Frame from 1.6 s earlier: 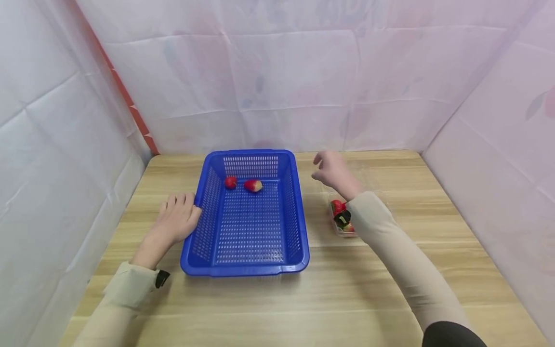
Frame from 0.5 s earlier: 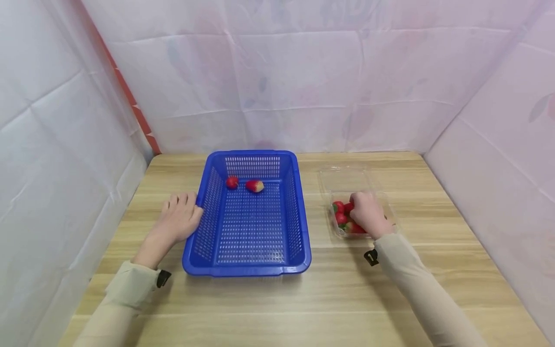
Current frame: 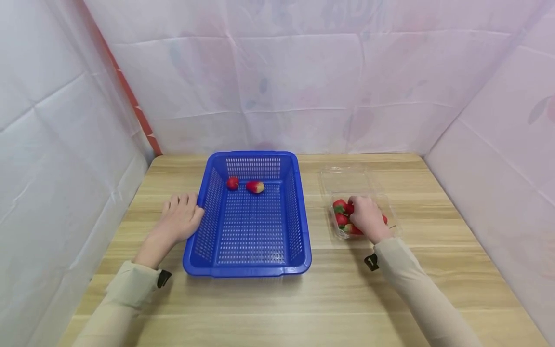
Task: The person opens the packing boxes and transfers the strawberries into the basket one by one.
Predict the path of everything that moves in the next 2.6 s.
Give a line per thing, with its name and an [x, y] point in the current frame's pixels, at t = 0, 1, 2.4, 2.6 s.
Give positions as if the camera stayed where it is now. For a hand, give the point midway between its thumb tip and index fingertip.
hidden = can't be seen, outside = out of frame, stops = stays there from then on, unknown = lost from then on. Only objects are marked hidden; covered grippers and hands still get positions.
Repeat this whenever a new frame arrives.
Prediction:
red strawberry with pale shoulder: hidden [352, 200] [302, 169] [295, 168]
right hand: [364, 211] [370, 204] [312, 173] [305, 170]

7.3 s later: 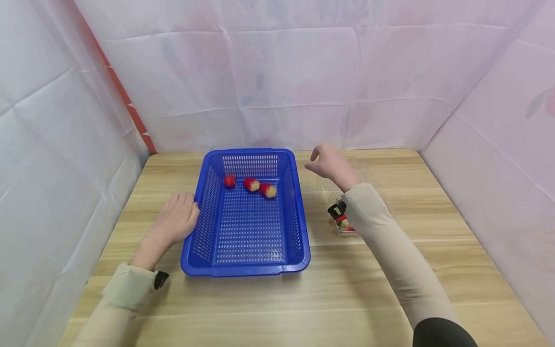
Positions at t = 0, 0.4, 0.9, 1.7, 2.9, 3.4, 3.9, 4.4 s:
red strawberry with green stem: hidden [345, 205] [343, 205] [341, 205] [343, 201] [336, 192] [322, 180] [296, 174]
right hand: [318, 164] [332, 177] [351, 195] [355, 206] [356, 205] [348, 195] [332, 185] [305, 178]

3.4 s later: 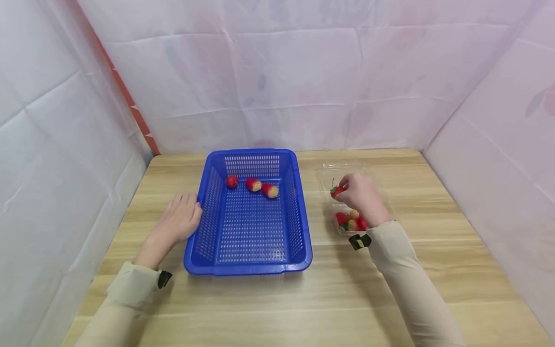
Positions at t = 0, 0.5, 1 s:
red strawberry with green stem: [337, 192] [324, 180] [297, 174]
right hand: [350, 195] [333, 185] [306, 178]

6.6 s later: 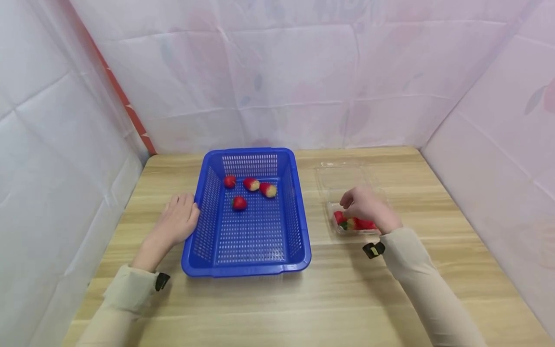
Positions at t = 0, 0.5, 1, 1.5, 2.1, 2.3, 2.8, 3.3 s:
red strawberry: [339, 217] [339, 217] [338, 213] [338, 208] [334, 195] [328, 192] [301, 183] [271, 178]
right hand: [353, 213] [350, 217] [347, 216] [347, 215] [343, 203] [337, 199] [310, 190] [280, 186]

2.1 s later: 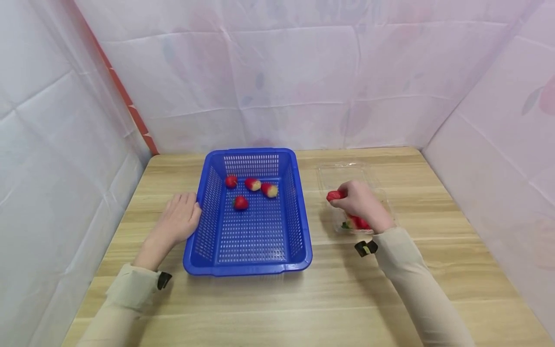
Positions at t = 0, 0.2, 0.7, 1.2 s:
red strawberry: [335, 196] [328, 192] [302, 184] [272, 178]
right hand: [344, 204] [337, 199] [310, 191] [281, 186]

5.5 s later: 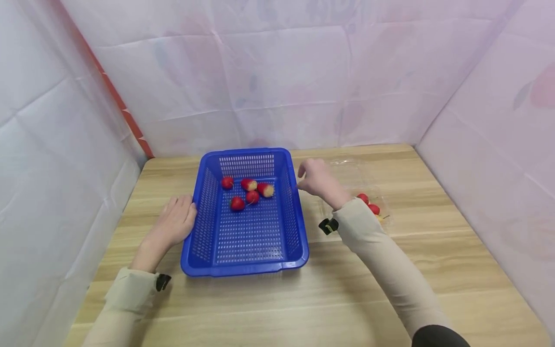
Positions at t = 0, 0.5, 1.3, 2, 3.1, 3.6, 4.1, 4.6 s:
red and yellow strawberry: hidden [346, 211] [346, 207] [344, 204] [340, 196] [327, 187] [308, 177] [281, 170]
right hand: [309, 183] [350, 193] [360, 210] [355, 208] [349, 198] [336, 190] [317, 178] [288, 175]

